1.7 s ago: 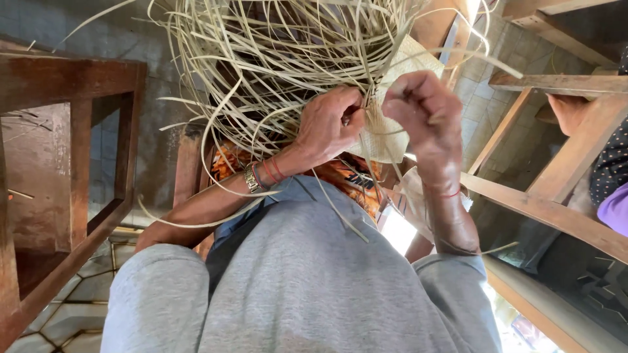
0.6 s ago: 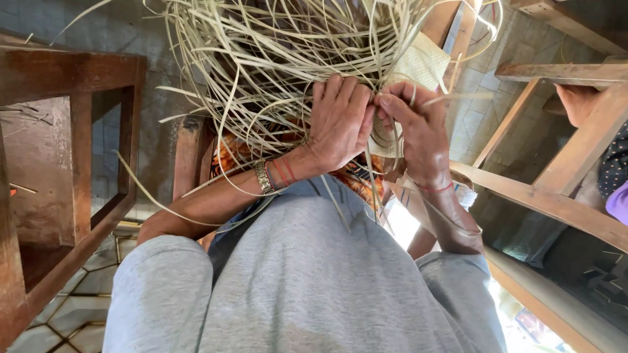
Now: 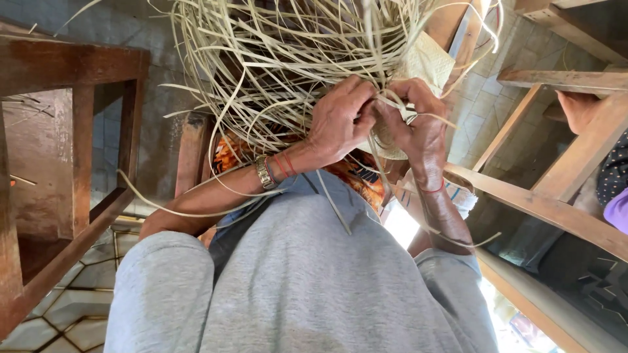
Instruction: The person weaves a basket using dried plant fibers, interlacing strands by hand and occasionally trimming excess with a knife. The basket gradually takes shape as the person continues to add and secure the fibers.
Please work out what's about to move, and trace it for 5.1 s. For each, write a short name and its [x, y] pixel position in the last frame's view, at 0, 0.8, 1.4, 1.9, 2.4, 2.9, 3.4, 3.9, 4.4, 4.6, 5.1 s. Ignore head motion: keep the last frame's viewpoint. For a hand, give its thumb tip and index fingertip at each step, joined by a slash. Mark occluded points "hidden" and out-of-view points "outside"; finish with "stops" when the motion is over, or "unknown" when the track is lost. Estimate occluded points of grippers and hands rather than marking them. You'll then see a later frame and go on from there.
partly woven straw basket with loose strands: [394, 86] [397, 91] [395, 78] [396, 76] [393, 80] [383, 92] [387, 87] [386, 87] [387, 89] [390, 86] [393, 91]
left hand: [369, 107]/[371, 104] [375, 105]/[358, 116] [372, 90]/[369, 85] [369, 84]/[365, 92] [366, 94]/[358, 99] [337, 91]/[340, 97] [344, 103]/[349, 98] [345, 94]/[350, 99] [357, 101]/[362, 101] [357, 115]/[358, 101] [362, 101]/[365, 103]
right hand: [379, 100]/[386, 96] [491, 125]/[499, 124] [381, 84]/[376, 78] [381, 115]/[389, 115] [435, 60]/[441, 58] [427, 71]/[433, 56] [366, 100]/[372, 73] [367, 97]/[363, 99] [367, 103]/[364, 105] [371, 89]/[368, 91] [372, 117]/[375, 116]

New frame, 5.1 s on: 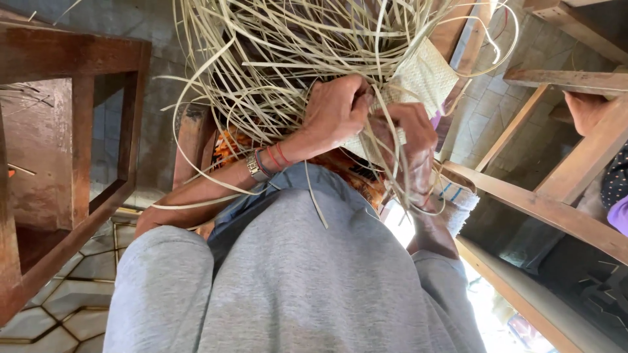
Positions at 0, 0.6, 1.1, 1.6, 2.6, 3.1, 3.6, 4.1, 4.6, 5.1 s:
partly woven straw basket with loose strands: [396, 90] [403, 94] [400, 94] [402, 97] [407, 92] [404, 94] [406, 92] [406, 96] [402, 98] [404, 102]
left hand: [364, 100]/[368, 102] [377, 115]/[380, 110] [375, 115]/[380, 110] [375, 110]/[377, 107] [379, 102]/[378, 107] [379, 97]/[383, 90] [381, 103]/[381, 101] [376, 97]/[372, 109] [375, 99]/[373, 112] [376, 103]/[374, 115]
right hand: [374, 116]/[378, 115] [393, 110]/[390, 115] [386, 103]/[390, 97] [399, 94]/[394, 99] [396, 117]/[393, 112] [390, 97]/[384, 85] [380, 114]/[389, 107] [391, 105]/[394, 99] [381, 130]/[387, 126] [376, 138]/[377, 140]

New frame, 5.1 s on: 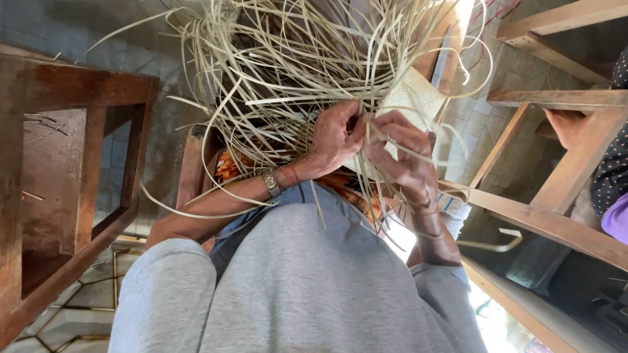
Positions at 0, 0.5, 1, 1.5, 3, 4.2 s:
partly woven straw basket with loose strands: [389, 114] [391, 119] [400, 113] [402, 103] [400, 100] [406, 103]
knife with purple handle: [437, 78] [437, 78] [437, 78] [447, 95] [448, 116] [527, 165]
left hand: [365, 117]/[364, 127] [373, 111]/[363, 124] [383, 113]/[380, 121] [384, 100]/[382, 107] [388, 96]/[388, 104] [394, 97]/[388, 109]
right hand: [365, 146]/[366, 148] [541, 222]/[549, 230] [440, 107]/[445, 108] [439, 116]/[446, 115] [429, 141]/[433, 131] [523, 175]/[522, 183]

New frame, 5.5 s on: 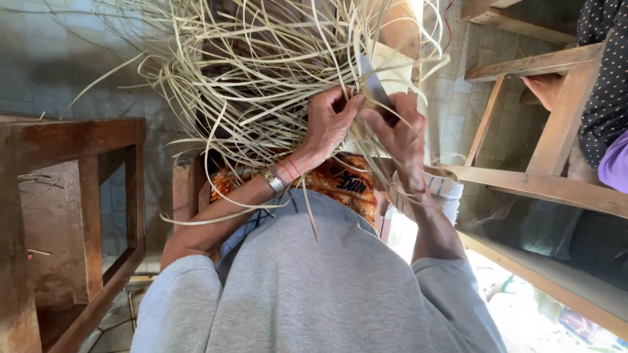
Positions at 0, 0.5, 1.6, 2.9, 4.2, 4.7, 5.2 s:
partly woven straw basket with loose strands: [373, 96] [372, 95] [379, 104] [365, 98] [351, 99] [349, 97] [342, 98]
knife with purple handle: [381, 96] [369, 85] [398, 114] [589, 265] [391, 63] stops
left hand: [363, 97]/[364, 101] [363, 95]/[366, 99] [366, 104]/[367, 109] [347, 97]/[341, 108] [332, 98]/[334, 113] [336, 98]/[329, 115] [313, 107]/[315, 115]
right hand: [365, 109]/[381, 111] [370, 92]/[377, 106] [395, 122]/[393, 142] [596, 210]/[584, 214] [401, 79]/[401, 71] [325, 156]/[319, 139] [355, 115]/[353, 110]

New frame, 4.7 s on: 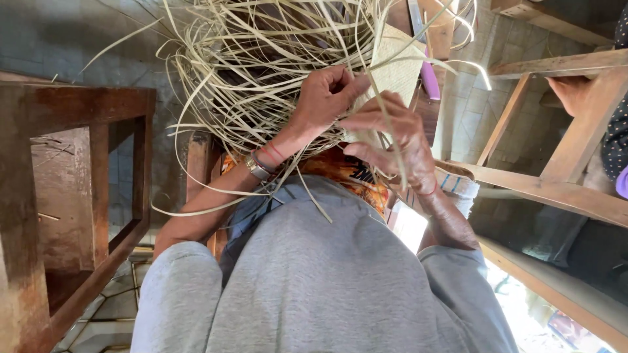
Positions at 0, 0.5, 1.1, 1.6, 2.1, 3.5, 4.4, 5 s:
partly woven straw basket with loose strands: [379, 82] [369, 83] [366, 80] [369, 81] [385, 87] [383, 86] [383, 95] [386, 97]
left hand: [365, 82]/[354, 99] [337, 90]/[338, 99] [332, 92]/[332, 100] [332, 98]/[339, 102] [359, 103]/[364, 101] [355, 96]/[358, 101] [358, 111]/[361, 112] [358, 102]/[362, 103]
right hand: [349, 142]/[345, 124] [385, 101]/[383, 96] [351, 104]/[354, 105] [341, 111]/[354, 116] [368, 89]/[367, 100] [373, 122]/[374, 130] [372, 103]/[376, 99] [378, 116]/[381, 121]

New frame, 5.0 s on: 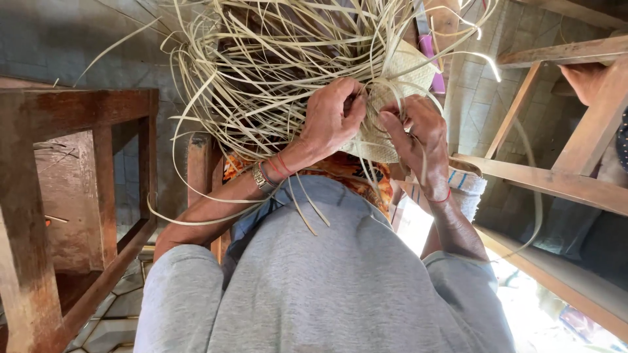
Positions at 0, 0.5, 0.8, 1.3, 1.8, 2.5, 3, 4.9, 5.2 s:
partly woven straw basket with loose strands: [387, 94] [388, 95] [385, 96] [382, 95] [383, 95] [383, 100] [384, 96] [372, 95] [373, 85]
left hand: [358, 100]/[362, 100] [361, 103]/[369, 105] [365, 106]/[367, 109] [360, 105]/[364, 108] [356, 105]/[359, 107] [374, 102]/[376, 105] [368, 93]/[367, 105] [348, 98]/[338, 103] [345, 95]/[340, 101]
right hand: [378, 115]/[382, 120] [385, 96]/[378, 102] [390, 95]/[385, 99] [386, 94]/[381, 92] [378, 91]/[372, 85] [363, 83]/[369, 83] [375, 115]/[378, 117] [394, 100]/[389, 110] [337, 114]/[332, 111]

